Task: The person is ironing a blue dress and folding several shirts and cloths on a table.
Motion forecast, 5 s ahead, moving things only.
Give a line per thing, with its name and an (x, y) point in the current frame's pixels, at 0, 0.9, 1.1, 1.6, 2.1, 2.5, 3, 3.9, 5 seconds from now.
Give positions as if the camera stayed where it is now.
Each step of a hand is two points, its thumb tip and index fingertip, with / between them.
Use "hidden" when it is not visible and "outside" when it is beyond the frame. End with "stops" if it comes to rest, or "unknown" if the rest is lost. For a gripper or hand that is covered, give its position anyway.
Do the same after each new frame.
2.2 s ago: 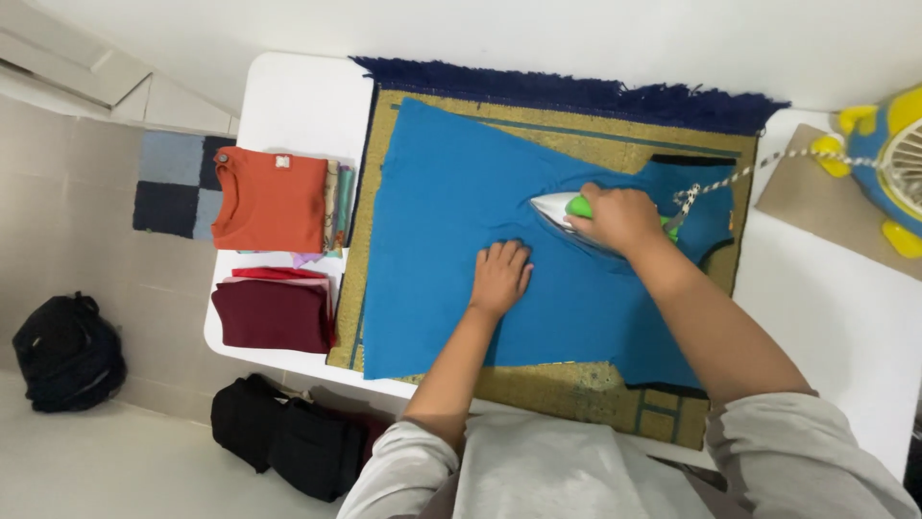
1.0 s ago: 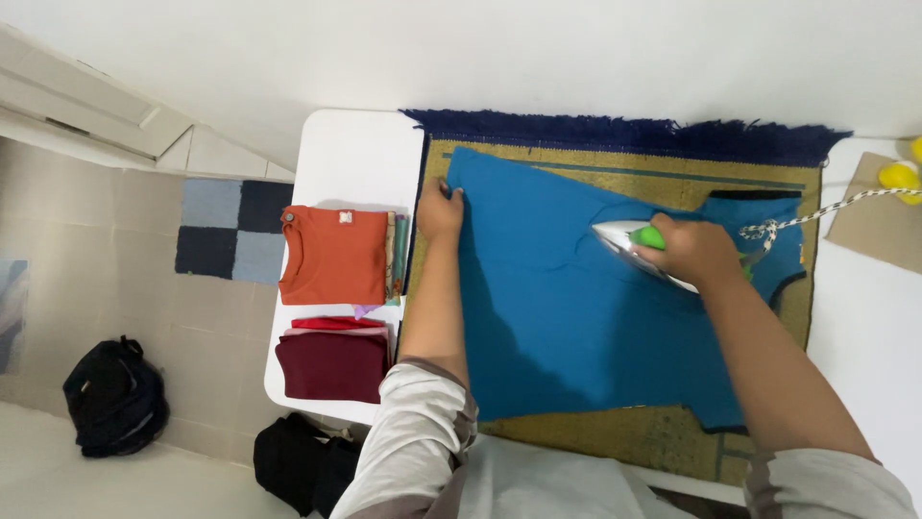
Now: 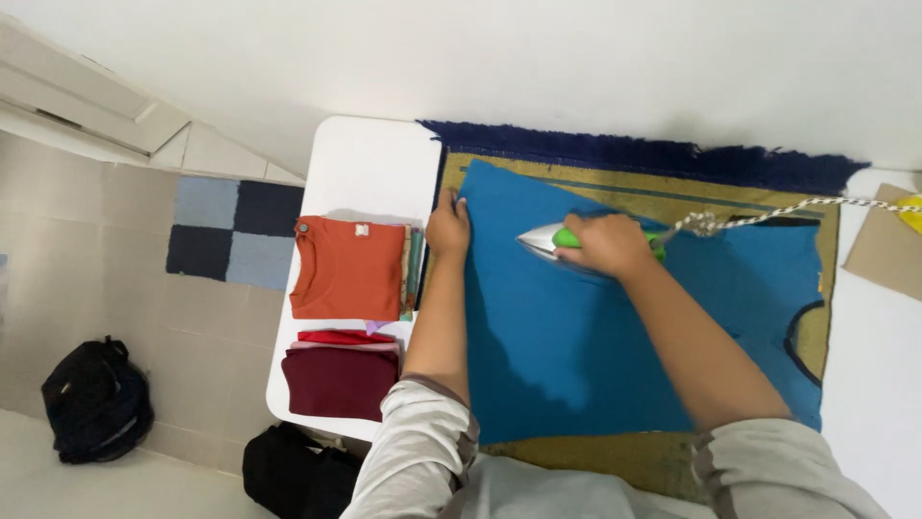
green and white iron: (579, 245) (507, 184) (516, 187) (510, 191) (498, 206) (529, 219) (532, 251) (547, 231) (718, 276)
left hand: (462, 199)/(454, 198) (462, 200)/(452, 201) (465, 209)/(440, 196) (451, 259)/(425, 235) (448, 264)/(425, 244) (464, 277)/(423, 245) (456, 284)/(435, 257) (460, 285)/(438, 260) (646, 320)/(654, 305)
right hand: (559, 248)/(578, 227) (482, 177)/(505, 162) (496, 185)/(516, 162) (485, 195)/(506, 166) (473, 212)/(493, 191) (511, 227)/(528, 206) (510, 255)/(527, 232) (525, 237)/(544, 216) (686, 270)/(715, 251)

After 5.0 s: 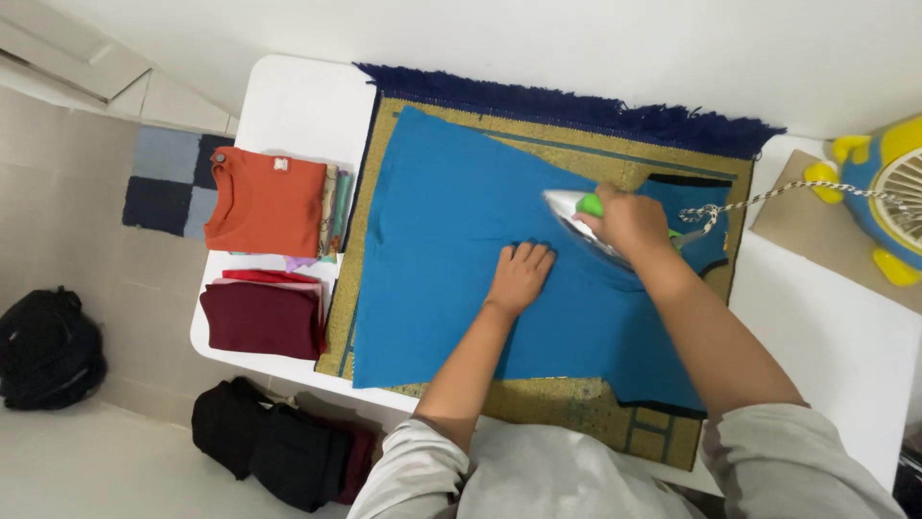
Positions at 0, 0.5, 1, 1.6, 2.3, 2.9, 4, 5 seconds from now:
green and white iron: (604, 222) (599, 209) (601, 206) (589, 220) (563, 205) (522, 210) (494, 196) (438, 211)
left hand: (543, 267)/(552, 252) (534, 255)/(543, 240) (535, 256)/(543, 243) (527, 260)/(539, 245) (484, 247)/(484, 234) (476, 242)/(479, 231) (395, 254)/(361, 228) (390, 264)/(357, 221)
right hand: (575, 216)/(603, 198) (572, 205)/(600, 186) (573, 200)/(602, 182) (564, 223)/(585, 199) (537, 206)/(559, 180) (498, 216)/(516, 191) (469, 202)/(493, 181) (416, 224)/(434, 203)

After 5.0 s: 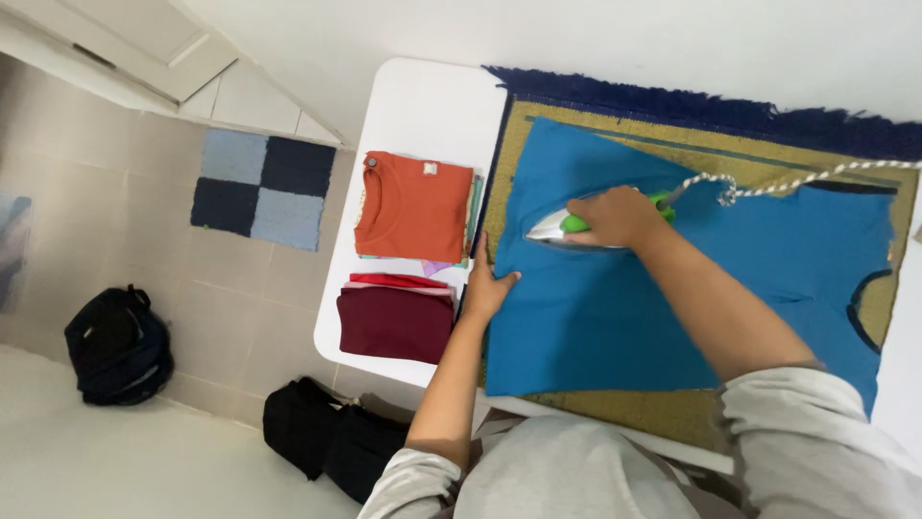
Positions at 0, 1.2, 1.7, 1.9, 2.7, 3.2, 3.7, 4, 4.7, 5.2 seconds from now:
green and white iron: (588, 225) (831, 374) (903, 356) (883, 348) (764, 294) (772, 293) (906, 352) (921, 367) (896, 406) (894, 428)
left hand: (516, 277)/(479, 231) (670, 329)/(674, 315) (743, 321)/(762, 310) (737, 318)/(745, 313) (654, 329)/(656, 323) (672, 339)/(673, 332) (742, 342)/(750, 306) (786, 356)/(793, 301) (776, 362)/(777, 306) (634, 373)/(624, 326)
right hand: (565, 238)/(579, 216) (807, 361)/(833, 358) (869, 351)/(896, 334) (848, 347)/(875, 323) (738, 302)/(760, 283) (751, 298)/(768, 277) (885, 341)/(908, 328) (908, 350)/outside (880, 392)/(916, 389) (885, 419)/(913, 419)

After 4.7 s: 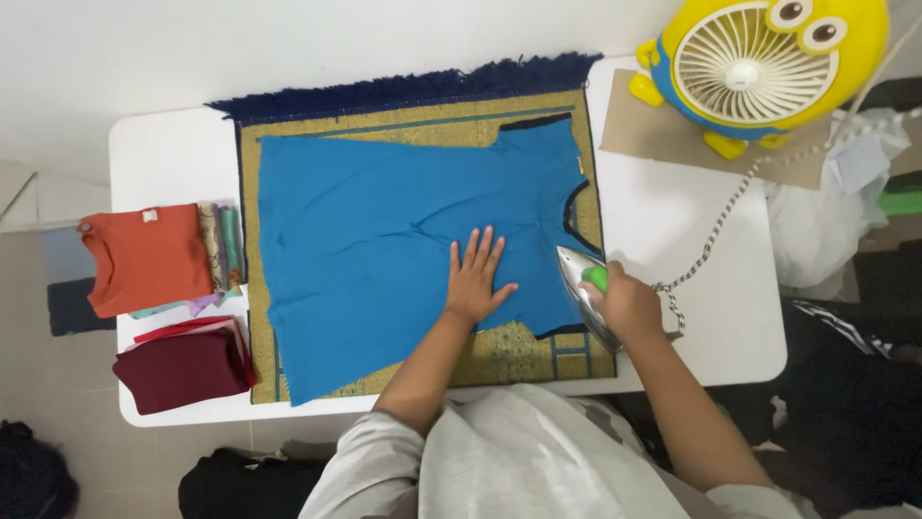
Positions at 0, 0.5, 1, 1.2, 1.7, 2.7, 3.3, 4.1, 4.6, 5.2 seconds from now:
green and white iron: (596, 291) (602, 310) (709, 237) (714, 257) (700, 255) (684, 256) stops
blue dress with floral front: (429, 245) (429, 245) (439, 232) (443, 234) (432, 229) (427, 243) (404, 241) (384, 234) (405, 242) (421, 250)
left hand: (515, 286)/(500, 238) (405, 337)/(380, 298) (302, 355)/(273, 341) (299, 364)/(278, 355) (296, 362)/(283, 365) (286, 378)/(293, 374) (300, 388)/(298, 386) (282, 392)/(272, 392) (278, 389)/(263, 369) (270, 400)/(272, 388)
right hand: (578, 284)/(610, 272) (593, 305)/(619, 297) (711, 246)/(730, 243) (715, 264)/(743, 258) (677, 279)/(718, 280) (559, 332)/(563, 326) (301, 175)/(289, 161) (255, 142)/(246, 129) (502, 279)/(496, 261) (564, 334)/(562, 318)

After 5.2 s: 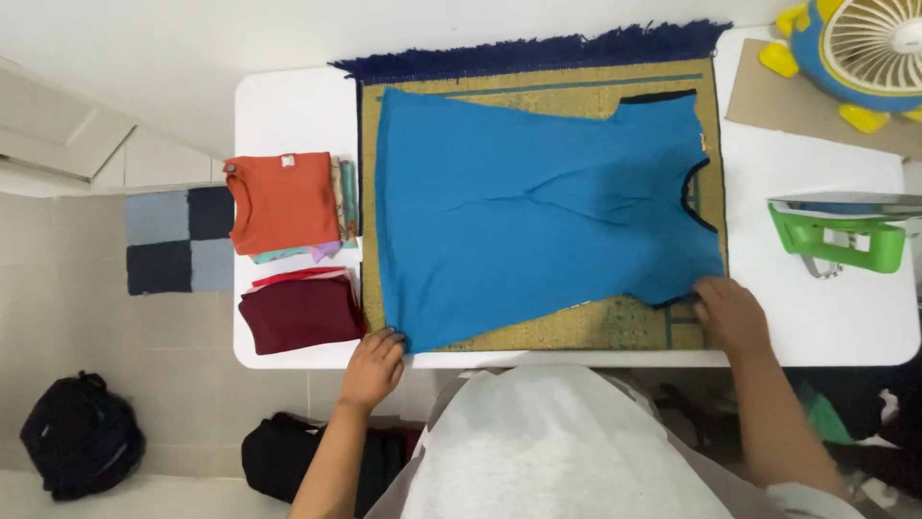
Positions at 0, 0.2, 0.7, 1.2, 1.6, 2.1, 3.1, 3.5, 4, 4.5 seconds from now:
blue dress with floral front: (547, 213) (555, 211) (551, 178) (547, 187) (545, 184) (539, 178) (546, 187) (546, 186) (559, 188) (554, 185)
left hand: (399, 357)/(402, 345) (388, 344)/(390, 332) (391, 217)/(373, 207) (393, 247)/(390, 245) (426, 256)/(405, 233) (498, 285)/(489, 244) (464, 212)/(461, 205) (467, 210)/(465, 202) (422, 212)/(422, 201) (405, 195)/(389, 184)
right hand: (699, 303)/(698, 286) (710, 302)/(707, 286) (716, 200)/(727, 187) (630, 220)/(635, 203) (510, 220)/(511, 210) (494, 212)/(497, 205) (561, 229)/(563, 220) (563, 216)/(568, 215) (577, 221)/(579, 214) (578, 210)/(587, 207)

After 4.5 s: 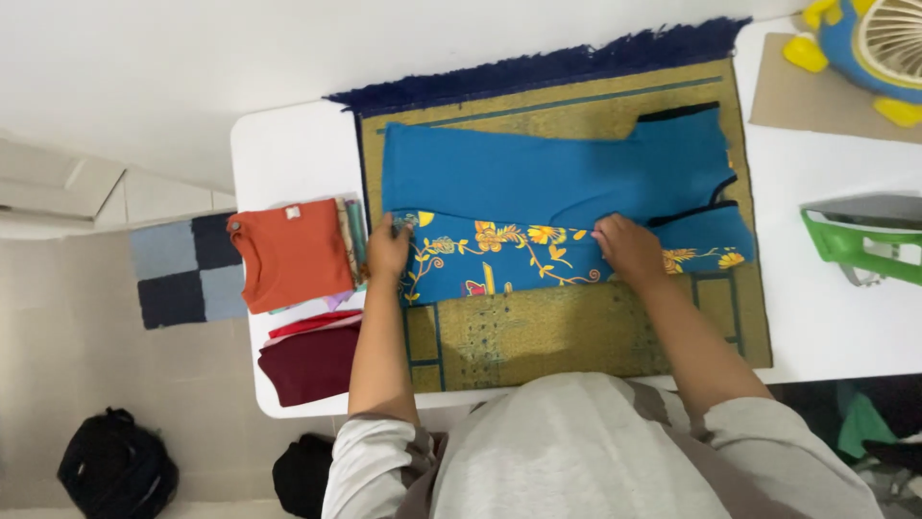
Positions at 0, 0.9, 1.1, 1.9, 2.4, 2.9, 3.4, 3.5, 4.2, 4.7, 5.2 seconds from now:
blue dress with floral front: (565, 209) (554, 205) (555, 203) (563, 209) (558, 217) (550, 213) (550, 213) (553, 216) (539, 212) stops
left hand: (412, 228)/(394, 217) (381, 264)/(389, 260) (386, 276)/(394, 278) (454, 279)/(430, 242) (605, 275)/(603, 239) (643, 270)/(659, 242) (630, 279)/(637, 242) (623, 277)/(630, 243) (646, 251)/(661, 245) (627, 273)/(643, 261) (635, 282)/(650, 259)
right hand: (592, 234)/(600, 230) (603, 249)/(600, 245) (602, 252)/(600, 248) (555, 295)/(567, 244) (725, 238)/(749, 228) (720, 239)/(742, 220) (690, 234)/(708, 201) (700, 224)/(711, 193) (709, 269)/(715, 256) (713, 277)/(712, 266) (715, 257)/(739, 248)

